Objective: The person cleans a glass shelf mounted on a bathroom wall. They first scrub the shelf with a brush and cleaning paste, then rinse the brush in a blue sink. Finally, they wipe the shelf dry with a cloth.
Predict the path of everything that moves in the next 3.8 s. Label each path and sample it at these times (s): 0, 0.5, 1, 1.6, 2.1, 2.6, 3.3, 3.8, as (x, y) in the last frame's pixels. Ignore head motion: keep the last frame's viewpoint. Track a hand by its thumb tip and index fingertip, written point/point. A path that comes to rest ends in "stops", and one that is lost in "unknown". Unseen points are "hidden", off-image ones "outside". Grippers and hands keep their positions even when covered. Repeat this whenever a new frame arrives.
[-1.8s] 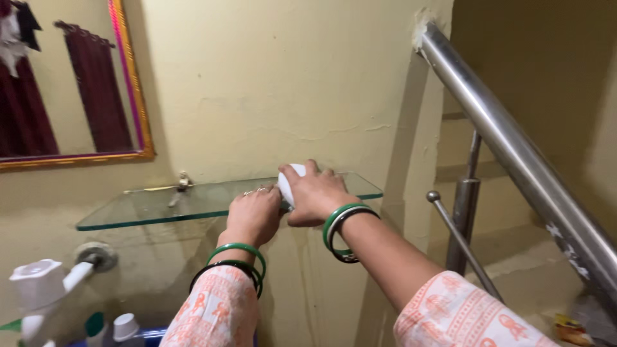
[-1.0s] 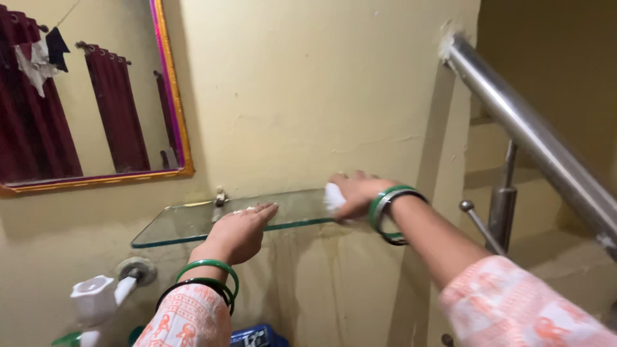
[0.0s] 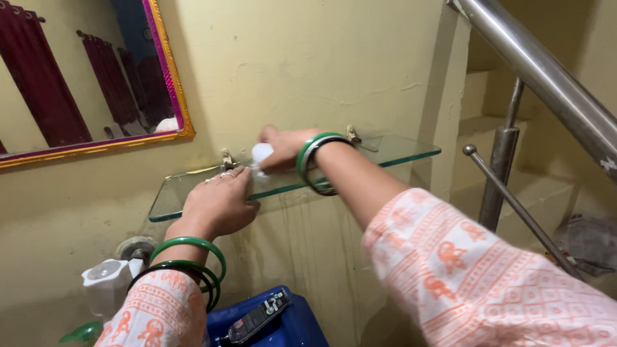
white scrub brush with yellow bristles: (265, 156) (303, 147) (306, 144) (223, 160) (213, 163) (190, 171) (221, 175) (339, 140)
left hand: (252, 206)/(244, 176) (272, 195)/(232, 170) (249, 177)/(228, 174) (199, 190)/(196, 185) (188, 198)/(166, 172) (184, 180)/(164, 186) (181, 186)/(170, 190) (247, 172)/(240, 179)
right hand: (263, 170)/(264, 143) (296, 163)/(298, 145) (305, 153)/(302, 143) (226, 172)/(216, 154) (217, 176)/(210, 163) (188, 184)/(178, 166) (224, 189)/(206, 163) (338, 148)/(329, 140)

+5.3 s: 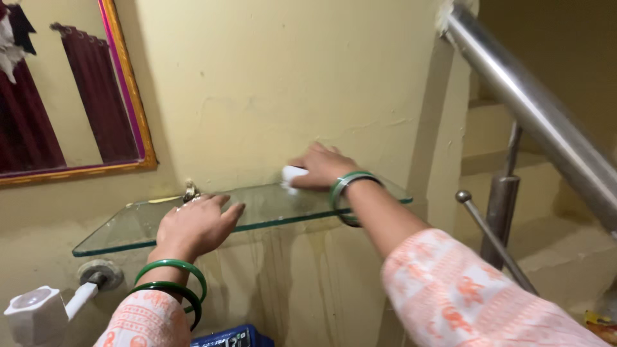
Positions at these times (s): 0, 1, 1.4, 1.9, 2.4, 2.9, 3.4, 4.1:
white scrub brush with yellow bristles: (296, 177) (231, 274) outside outside outside outside outside outside
left hand: (238, 206)/(224, 197) (198, 278)/(188, 249) outside outside (336, 346)/(332, 332) outside outside outside
right hand: (292, 185)/(286, 172) (216, 276)/(221, 237) outside outside outside outside outside outside

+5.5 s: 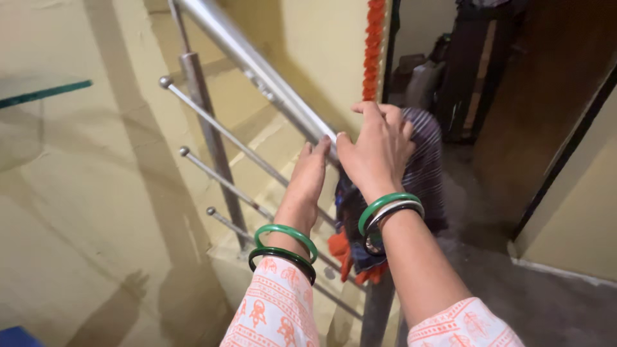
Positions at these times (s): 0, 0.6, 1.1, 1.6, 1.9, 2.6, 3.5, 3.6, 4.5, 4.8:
dark checked cloth: (400, 188) (395, 211) (391, 181) (188, 233) (202, 279) outside outside outside outside outside
left hand: (325, 140)/(314, 143) (387, 144)/(385, 141) (291, 182)/(290, 161) (170, 222)/(161, 190) (152, 231)/(150, 193) outside outside outside outside outside
right hand: (342, 140)/(358, 110) (394, 133)/(397, 129) (294, 111)/(291, 112) (191, 177)/(180, 165) (167, 208)/(156, 196) outside outside outside outside outside

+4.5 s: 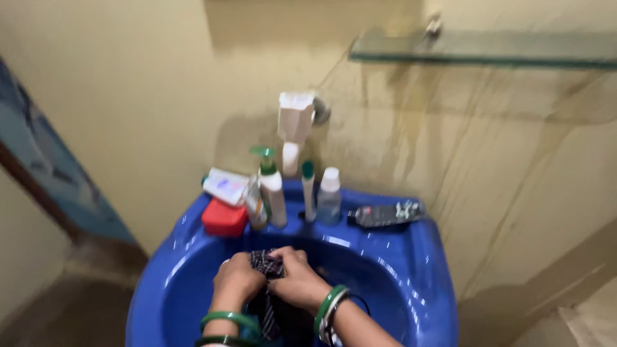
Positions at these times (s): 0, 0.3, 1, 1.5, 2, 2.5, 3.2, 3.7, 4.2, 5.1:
dark checked cloth: (267, 284) (265, 312) (270, 286) (274, 265) (267, 275) (269, 271) (267, 256) (251, 257) (261, 265) (247, 235)
left hand: (262, 275)/(251, 262) (258, 296)/(251, 265) (254, 291)/(253, 293) (243, 238)/(261, 237) (249, 247)/(265, 248) (237, 243)/(255, 251) (270, 262)/(268, 235) (263, 265)/(254, 265) (268, 276)/(263, 262) (251, 248)/(234, 244)
right hand: (272, 281)/(272, 255) (270, 325)/(265, 320) (260, 314)/(268, 305) (248, 219)/(248, 230) (254, 241)/(257, 235) (261, 239)/(252, 260) (258, 224)/(257, 233) (254, 267)/(230, 234) (261, 258)/(261, 238) (249, 252)/(226, 224)

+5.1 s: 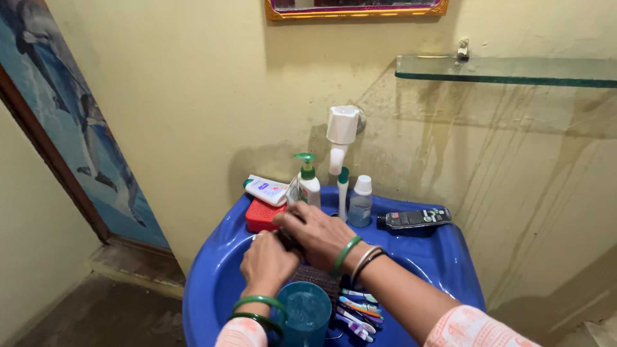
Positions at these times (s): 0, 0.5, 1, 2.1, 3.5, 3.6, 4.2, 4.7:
dark checked cloth: (288, 239) hidden hidden (373, 259) outside outside (553, 74) (517, 72)
left hand: (293, 250)/(278, 246) (320, 268)/(314, 266) (308, 262)/(288, 239) (384, 271)/(357, 250) outside outside (518, 15)/(466, 49) outside/(414, 33)
right hand: (297, 250)/(278, 224) (308, 243)/(299, 232) (308, 263)/(310, 253) (403, 263)/(401, 238) outside outside (507, 75)/(493, 57) (485, 72)/(466, 59)

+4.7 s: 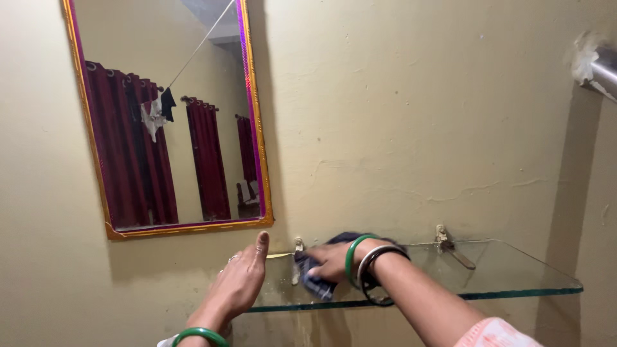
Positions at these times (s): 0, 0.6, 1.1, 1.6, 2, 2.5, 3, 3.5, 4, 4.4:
dark checked cloth: (342, 262) (320, 255) (293, 267) (332, 271) (385, 265) (468, 264) (515, 317) (577, 283) (470, 181) (408, 281)
left hand: (261, 234)/(253, 245) (243, 225)/(238, 220) (251, 217)/(250, 213) (259, 218)/(251, 224) (300, 224)/(283, 227) (426, 265)/(378, 250) (428, 265)/(380, 244) (508, 299)/(470, 232) (438, 220)/(436, 206) (322, 249)/(325, 228)
right hand: (310, 274)/(304, 254) (261, 278)/(268, 255) (244, 323)/(229, 301) (314, 313)/(274, 278) (368, 307)/(320, 272) (438, 311)/(398, 269) (535, 293)/(479, 256) (574, 209)/(540, 208) (503, 138)/(487, 139) (407, 267)/(382, 253)

